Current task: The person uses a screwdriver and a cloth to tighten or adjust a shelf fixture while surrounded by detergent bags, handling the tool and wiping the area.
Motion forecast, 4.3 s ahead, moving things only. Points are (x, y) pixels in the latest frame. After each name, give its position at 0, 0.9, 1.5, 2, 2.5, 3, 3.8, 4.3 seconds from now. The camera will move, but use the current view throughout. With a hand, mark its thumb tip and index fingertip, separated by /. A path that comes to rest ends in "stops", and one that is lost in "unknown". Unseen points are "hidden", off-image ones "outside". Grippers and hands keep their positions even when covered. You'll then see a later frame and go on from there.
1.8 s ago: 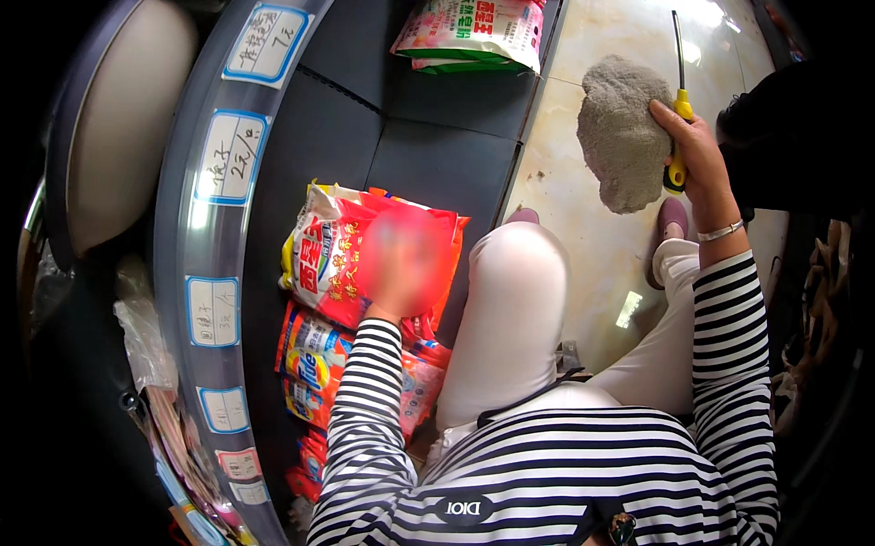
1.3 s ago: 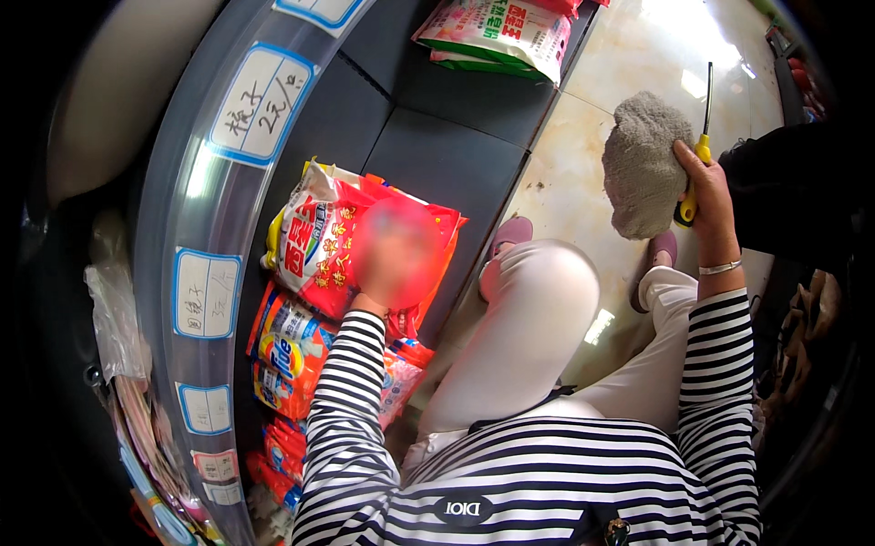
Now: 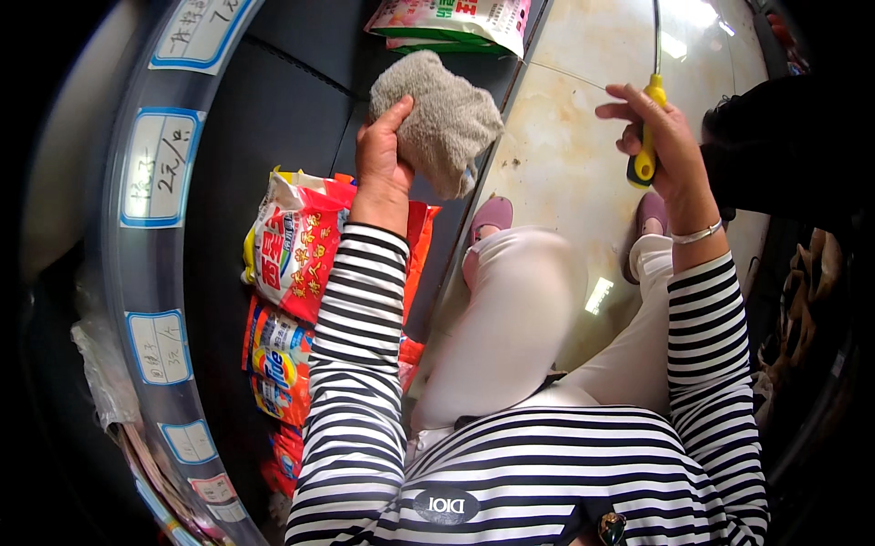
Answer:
gray cloth: (440, 120) (421, 173) stops
yellow and black screwdriver: (655, 90) (565, 155) (397, 353) (403, 356) (408, 352) (408, 350) (408, 347) (426, 302)
left hand: (410, 100)/(412, 89) (545, 257)/(548, 176) (393, 367)/(393, 347) (405, 366)/(399, 354) (404, 364)/(402, 356) (411, 327)/(408, 325) (401, 355)/(400, 352) (418, 306)/(415, 302)
right hand: (628, 84)/(612, 93) (557, 150)/(504, 152) (628, 152)/(615, 143) (599, 158)/(588, 151) (591, 169)/(582, 160) (584, 175)/(577, 167) (573, 185)/(570, 176) (570, 193)/(566, 184)

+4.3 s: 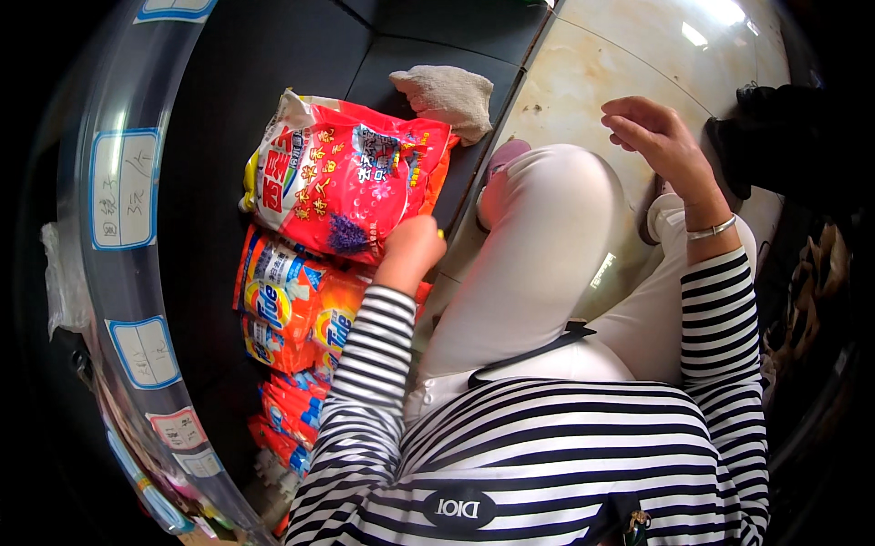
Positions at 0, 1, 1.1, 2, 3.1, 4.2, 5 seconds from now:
yellow and black screwdriver: (439, 235) (443, 248) (445, 245) (446, 245) (466, 200) (468, 194) (501, 119)
left hand: (431, 238)/(428, 235) (442, 272)/(433, 251) (444, 270)/(436, 248) (445, 264)/(433, 254) (466, 214)/(456, 210) (467, 208)/(461, 208) (500, 128)/(491, 133)
right hand: (612, 116)/(605, 113) (607, 133)/(605, 127) (606, 134)/(603, 129) (602, 142)/(601, 134) (602, 150)/(599, 140) (602, 153)/(595, 135) (597, 158)/(588, 135)

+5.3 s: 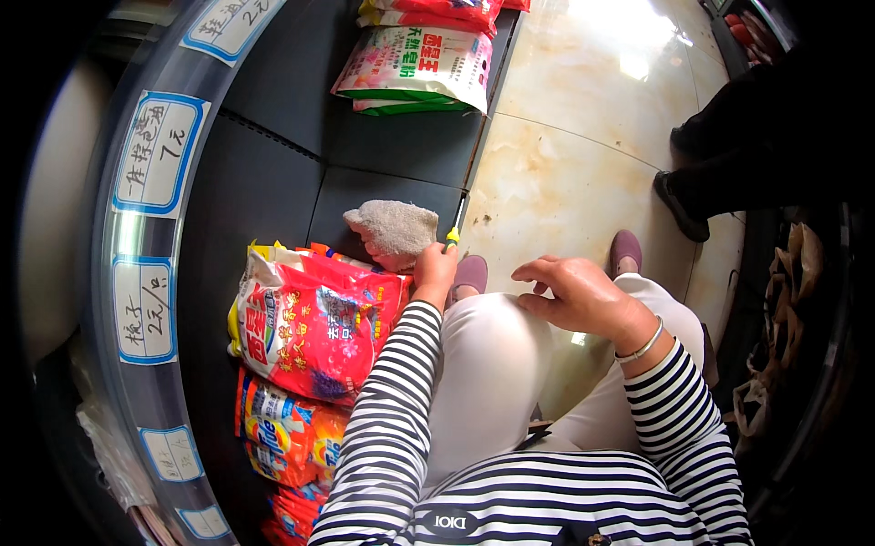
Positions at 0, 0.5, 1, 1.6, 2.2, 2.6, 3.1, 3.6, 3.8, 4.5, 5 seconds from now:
yellow and black screwdriver: (453, 236) (442, 264) (423, 346) (431, 333) (425, 345) (431, 330) (429, 325) (432, 317) (433, 312) (451, 243) (446, 238)
left hand: (455, 248)/(448, 253) (442, 280)/(431, 273) (423, 363)/(412, 354) (431, 350)/(422, 343) (427, 359)/(416, 354) (434, 345)/(425, 342) (432, 335)/(423, 337) (434, 330)/(425, 332) (435, 324)/(425, 326) (453, 253)/(443, 257) (447, 257)/(437, 249)

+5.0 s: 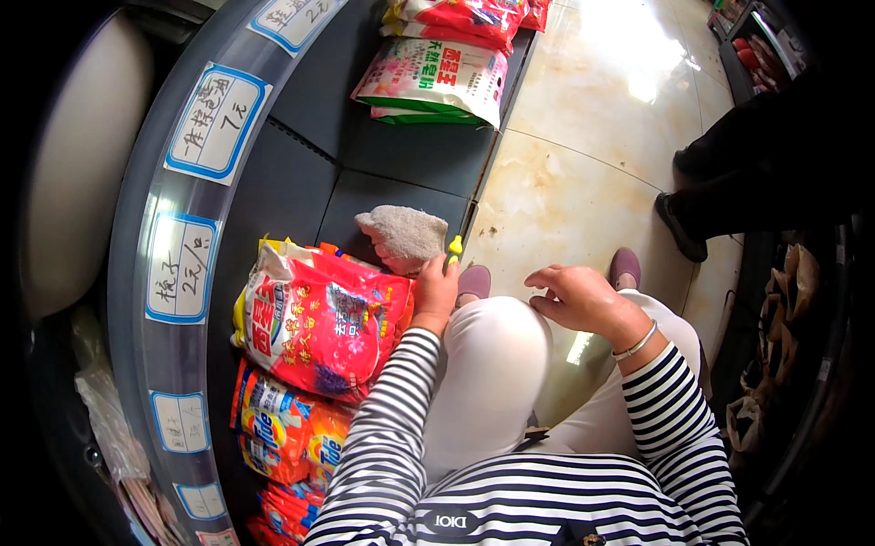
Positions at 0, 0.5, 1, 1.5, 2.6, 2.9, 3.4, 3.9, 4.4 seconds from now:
yellow and black screwdriver: (455, 246) (431, 318) (430, 326) (432, 324) (461, 243) (466, 225) (545, 208) (591, 245) (614, 214)
left hand: (455, 264)/(445, 256) (431, 337)/(420, 328) (431, 343)/(420, 333) (433, 339)/(421, 330) (461, 258)/(449, 253) (467, 248)/(458, 240) (530, 244)/(521, 219) (572, 277)/(565, 249) (585, 221)/(608, 237)
right hand: (538, 301)/(532, 283) (536, 300)/(531, 284) (541, 300)/(533, 284) (541, 301)/(533, 285) (535, 304)/(529, 287) (535, 298)/(530, 281) (625, 178)/(605, 171) (676, 174)/(661, 185) (681, 170)/(663, 152)

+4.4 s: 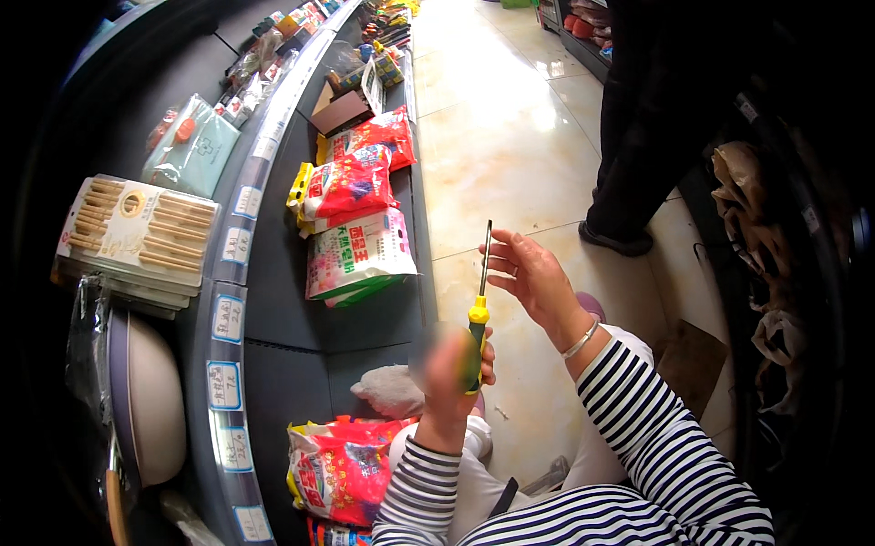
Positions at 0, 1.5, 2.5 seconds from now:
left hand: (456, 334)/(486, 330) (474, 341)/(490, 335) (486, 345)/(484, 339)

